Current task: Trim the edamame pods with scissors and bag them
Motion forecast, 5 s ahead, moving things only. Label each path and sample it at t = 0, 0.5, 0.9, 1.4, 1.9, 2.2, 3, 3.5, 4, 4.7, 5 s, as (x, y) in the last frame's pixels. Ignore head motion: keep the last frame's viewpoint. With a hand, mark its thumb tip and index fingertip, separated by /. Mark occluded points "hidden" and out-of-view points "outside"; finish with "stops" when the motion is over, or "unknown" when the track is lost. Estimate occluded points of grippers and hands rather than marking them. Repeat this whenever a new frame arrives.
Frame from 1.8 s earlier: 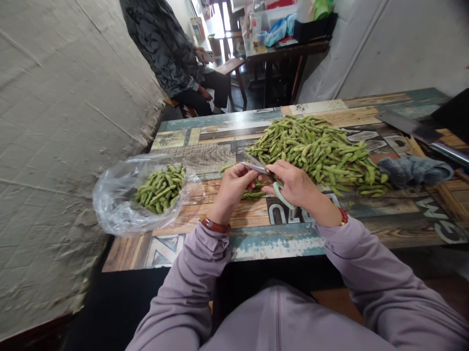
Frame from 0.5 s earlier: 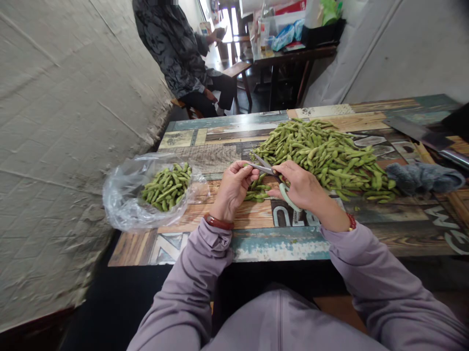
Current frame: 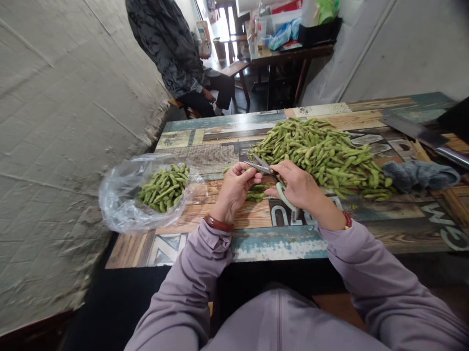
green edamame pod: hidden hidden hidden hidden (257, 176) (255, 174) (247, 167) (242, 165) (248, 171) stops
left hand: (259, 168)/(250, 170) (259, 167)/(253, 170) (260, 169)/(252, 171) (253, 164)/(246, 167) (257, 178)/(254, 181) (254, 178)/(253, 181) (260, 173)/(253, 155) (250, 165)/(248, 163) (262, 171)/(261, 174) (264, 174)/(262, 176) (264, 176)/(263, 179)
right hand: (267, 191)/(267, 172) (266, 193)/(266, 173) (266, 191)/(267, 174) (269, 189)/(268, 176) (271, 184)/(272, 171) (271, 182)/(272, 171) (269, 188)/(269, 171) (270, 186)/(270, 172) (269, 189)/(267, 175) stops

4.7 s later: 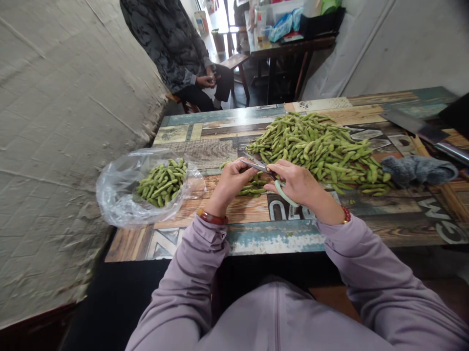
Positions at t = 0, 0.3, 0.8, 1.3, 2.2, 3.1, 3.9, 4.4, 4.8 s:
green edamame pod: (246, 168) (246, 169) (247, 170) (248, 161) (252, 161) (220, 161) hidden hidden hidden
green edamame pod: hidden hidden hidden hidden hidden hidden (231, 170) (248, 164) (247, 168)
left hand: (262, 169)/(260, 171) (262, 171)/(261, 174) (263, 172)/(263, 174) (250, 158)/(243, 164) (254, 161)/(250, 167) (219, 150)/(217, 158) (231, 173)/(232, 175) (254, 167)/(251, 165) (257, 168)/(253, 170)
right hand: (266, 186)/(265, 174) (266, 187)/(266, 176) (265, 189)/(266, 176) (267, 180)/(269, 165) (265, 180)/(268, 167) (265, 179)/(268, 167) (266, 179)/(268, 168) (264, 186)/(265, 170) (263, 188)/(264, 174)

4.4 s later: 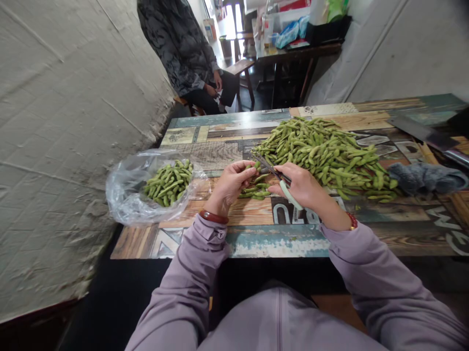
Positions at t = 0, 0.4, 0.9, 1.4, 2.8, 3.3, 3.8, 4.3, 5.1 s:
green edamame pod: (254, 166) (253, 170) (252, 170) (251, 171) (252, 169) (252, 169) (252, 168) (244, 164) hidden
left hand: (259, 169)/(256, 167) (262, 170)/(258, 173) (262, 170)/(255, 176) (262, 171)/(255, 177) (260, 169)/(252, 169) (262, 170)/(252, 169) (261, 169)/(252, 169) (252, 161)/(243, 166) (230, 168)/(231, 165)
right hand: (268, 188)/(270, 173) (268, 190)/(269, 177) (268, 191)/(271, 182) (270, 192)/(271, 183) (269, 190)/(270, 173) (268, 191)/(270, 172) (269, 189)/(271, 177) (269, 188)/(271, 178) (271, 183)/(273, 171)

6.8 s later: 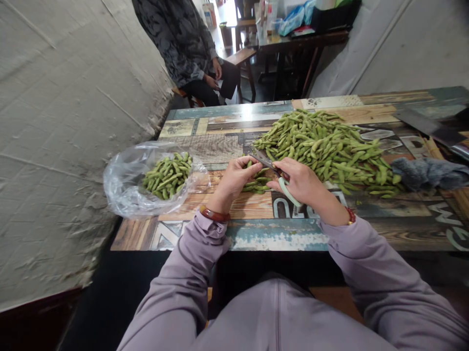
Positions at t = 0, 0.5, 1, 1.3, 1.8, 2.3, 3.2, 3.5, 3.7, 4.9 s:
green edamame pod: (251, 164) (251, 160) (250, 157) (250, 162) (249, 160) (223, 162) hidden hidden hidden hidden
green edamame pod: hidden hidden hidden hidden hidden hidden (234, 156) (241, 158) (246, 157) (250, 164)
left hand: (266, 167)/(263, 169) (259, 162)/(254, 163) (257, 161)/(249, 159) (263, 165)/(254, 162) (259, 161)/(251, 160) (228, 149)/(224, 151) (241, 159)/(238, 159) (251, 158)/(245, 163) (255, 159)/(250, 163) (263, 164)/(257, 167)

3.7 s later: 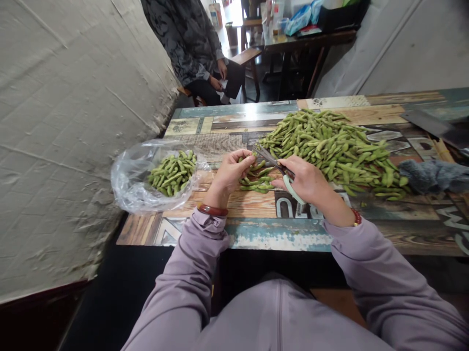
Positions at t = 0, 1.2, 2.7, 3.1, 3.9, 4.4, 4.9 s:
green edamame pod: hidden hidden hidden hidden hidden (236, 166) (241, 156)
left hand: (259, 157)/(254, 162) (267, 163)/(261, 165) (266, 161)/(256, 166) (258, 156)/(251, 161) (166, 163)/(159, 157) (234, 168)/(232, 171) (247, 160)/(244, 160)
right hand: (271, 182)/(274, 165) (272, 183)/(274, 172) (271, 182)/(273, 169) (272, 178)/(275, 165) (276, 172)/(280, 161) stops

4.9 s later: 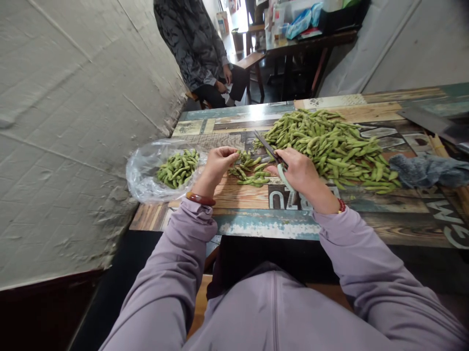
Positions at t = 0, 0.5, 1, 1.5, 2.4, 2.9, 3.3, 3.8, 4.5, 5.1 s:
scissors with mint-green handles: (277, 159) (277, 158) (271, 165) (269, 167) (270, 166) (268, 165) (267, 163) (272, 163) stops
green edamame pod: (236, 153) (238, 146) (243, 156) (246, 158) (249, 157) (243, 155) (246, 158) (238, 148) hidden hidden
left hand: (241, 156)/(239, 156) (244, 148)/(238, 150) (253, 157)/(252, 162) (258, 160)/(258, 165) (253, 158)/(251, 161) (247, 154)/(242, 153) (254, 158)/(249, 160) (240, 149)/(235, 151) (249, 161)/(246, 163) (252, 155)/(250, 160)
right hand: (267, 168)/(270, 157) (267, 167)/(271, 155) (264, 180)/(264, 162) (260, 183)/(262, 165) (264, 176)/(265, 163) (261, 179)/(263, 162) (260, 178)/(262, 162) (264, 172)/(266, 160) stops

